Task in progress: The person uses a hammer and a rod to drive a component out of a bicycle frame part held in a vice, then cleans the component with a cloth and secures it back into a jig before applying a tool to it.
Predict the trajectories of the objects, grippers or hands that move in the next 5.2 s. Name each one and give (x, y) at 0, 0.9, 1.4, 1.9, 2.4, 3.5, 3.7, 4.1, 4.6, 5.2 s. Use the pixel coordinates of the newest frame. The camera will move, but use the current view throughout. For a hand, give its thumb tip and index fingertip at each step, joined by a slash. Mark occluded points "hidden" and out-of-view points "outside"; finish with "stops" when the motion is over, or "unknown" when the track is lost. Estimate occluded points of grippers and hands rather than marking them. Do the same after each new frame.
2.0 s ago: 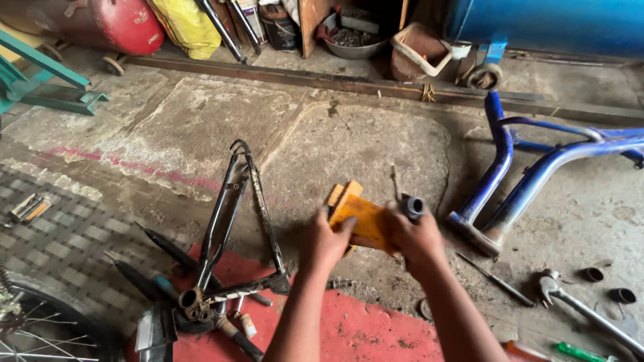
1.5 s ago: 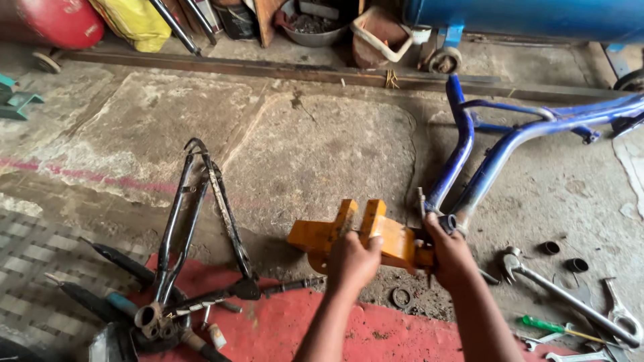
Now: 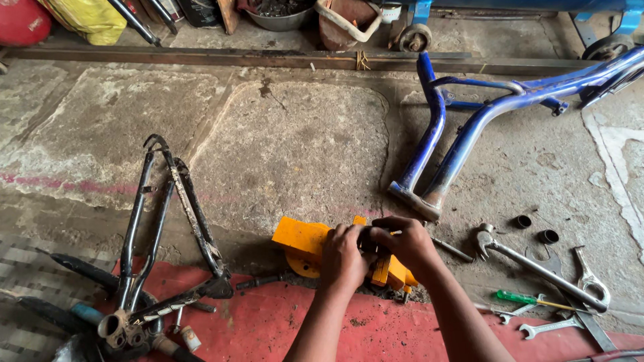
yellow bench vice: (337, 253) (337, 253) (337, 253) (337, 253) (337, 253) (337, 253) (337, 253) (337, 253) (344, 253) (373, 331)
short blue frame tube with axle: (368, 240) (366, 240) (373, 239) (357, 240) (363, 239) (363, 236) (363, 236) (371, 239) (364, 231) (329, 305)
left hand: (374, 254)/(363, 226) (375, 250)/(362, 232) (383, 253)/(366, 218) (371, 248)/(350, 241) (354, 241)/(353, 234) (358, 249)/(359, 221) (359, 250)/(361, 223) (363, 250)/(369, 223) (358, 239)/(367, 216) (329, 298)/(334, 290)
right hand: (374, 234)/(375, 227) (400, 236)/(399, 220) (384, 230)/(379, 224) (385, 215)/(379, 208) (372, 252)/(368, 230) (411, 224)/(409, 216) (416, 234)/(420, 226) (421, 249)/(427, 237) (423, 242)/(419, 247) (381, 256)/(386, 250)

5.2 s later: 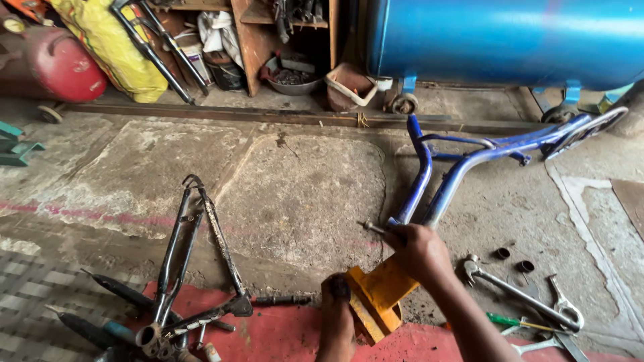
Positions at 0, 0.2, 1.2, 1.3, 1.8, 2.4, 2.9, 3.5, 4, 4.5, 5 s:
yellow bench vice: (377, 294) (376, 300) (397, 288) (403, 285) (403, 262) (404, 251) (404, 254) (389, 237) (403, 220) (398, 218) (381, 227)
short blue frame tube with axle: (339, 288) (334, 290) (368, 260) (371, 255) (373, 251) (399, 246) (409, 238) (400, 209) stops
left hand: (339, 280)/(343, 276) (338, 285)/(341, 282) (366, 259)/(363, 250) (369, 256)/(362, 243) (374, 250)/(370, 239) (395, 247)/(388, 232) (410, 238)/(400, 223) (401, 208)/(393, 198) (405, 211)/(394, 201) (410, 208)/(402, 198) (409, 206)/(393, 198)
right hand: (384, 234)/(388, 232) (383, 240)/(386, 239) (403, 233)/(404, 220) (406, 228)/(411, 213) (398, 206)/(413, 201) (433, 203)/(438, 211) (450, 214)/(448, 224) (435, 201)/(440, 198) (439, 169)/(444, 168) (425, 180)/(423, 178) (414, 213)/(406, 199)

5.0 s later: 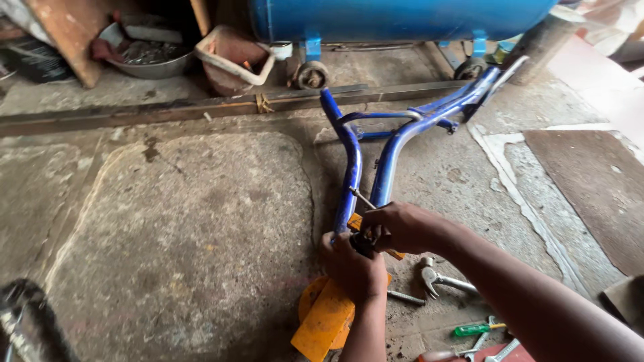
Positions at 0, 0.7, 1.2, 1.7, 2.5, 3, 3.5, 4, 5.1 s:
yellow bench vice: (344, 292) (346, 297) (359, 300) (355, 307) (357, 284) (355, 291) (348, 298) (356, 301) hidden
short blue frame tube with axle: (361, 243) (363, 248) (369, 254) (362, 215) (366, 245) (361, 253) (363, 262) (374, 266) hidden
left hand: (367, 239)/(344, 235) (362, 248)/(345, 240) (372, 254)/(351, 247) (376, 230)/(340, 220) (383, 251)/(347, 238) (374, 259)/(350, 245) (377, 267)/(353, 251) (388, 269)/(365, 253) unknown
right hand: (378, 252)/(362, 232) (379, 254)/(362, 236) (374, 251)/(377, 249) (379, 218)/(375, 213) (405, 213)/(398, 207) (422, 245)/(418, 234) (403, 251)/(400, 242) (432, 267)/(428, 262) outside

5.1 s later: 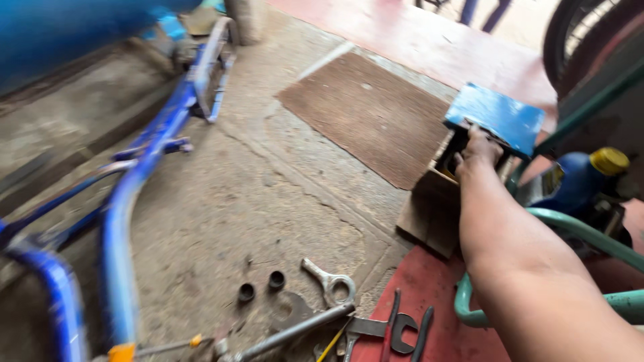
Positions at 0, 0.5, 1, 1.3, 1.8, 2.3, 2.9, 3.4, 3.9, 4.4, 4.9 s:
wooden toolbox stool with blue seat: (471, 161) (475, 167) (424, 112) (342, 104) (54, 259) outside outside outside stops
right hand: (475, 125)/(484, 134) (502, 111)/(495, 112) (442, 45)/(437, 57) (342, 17)/(335, 31) (32, 156)/(71, 138) outside outside outside outside outside outside

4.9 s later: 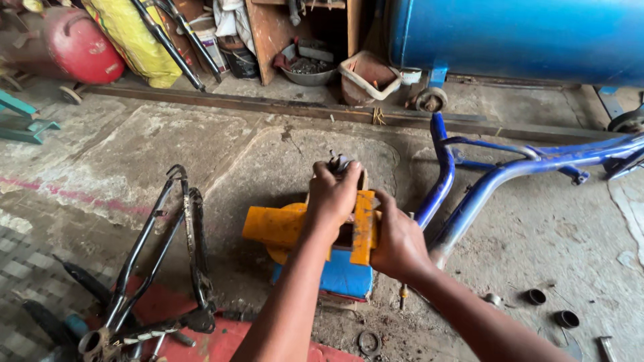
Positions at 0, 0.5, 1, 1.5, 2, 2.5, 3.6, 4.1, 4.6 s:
yellow bench vice: (317, 231) (314, 234) (316, 238) (316, 231) (317, 236) (319, 241) (315, 245) stops
short blue frame tube with axle: (340, 166) (349, 208) (346, 213) (358, 210) (350, 202) (349, 206) (342, 210) stops
left hand: (356, 167)/(338, 175) (358, 224)/(348, 195) (350, 229)/(346, 201) (359, 222)/(356, 197) (353, 216)/(347, 193) (352, 220)/(345, 198) (346, 223)/(341, 200) stops
right hand: (355, 244)/(378, 189) (358, 243)/(377, 193) (379, 257)/(399, 209) (394, 298)/(406, 280) (397, 293)/(398, 282) (408, 267)/(401, 245) (406, 252)/(388, 264) (390, 307)/(389, 301) (402, 250)/(400, 242)

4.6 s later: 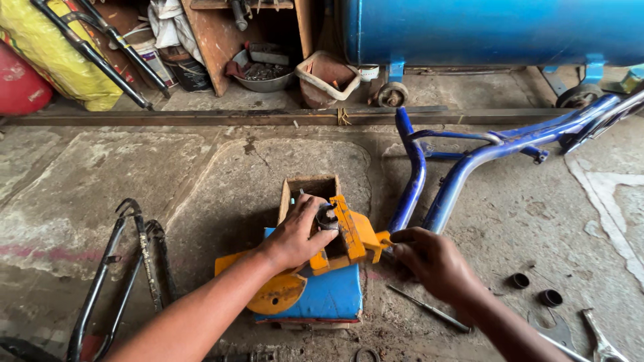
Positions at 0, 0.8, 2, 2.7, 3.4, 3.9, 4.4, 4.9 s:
yellow bench vice: (305, 259) (304, 258) (312, 245) (307, 243) (312, 245) stops
short blue frame tube with axle: (327, 216) (332, 213) (337, 209) (335, 200) (335, 202) stops
left hand: (333, 232)/(325, 203) (339, 230)/(329, 200) (342, 225)/(336, 200) (342, 213)/(334, 191) (341, 215)/(334, 191) stops
right hand: (397, 250)/(391, 240) (369, 172)/(372, 193) (405, 272)/(388, 221) (388, 216)/(378, 229) (390, 251)/(379, 263) (390, 247)/(384, 263) (381, 258)/(382, 264) (393, 304)/(385, 265)

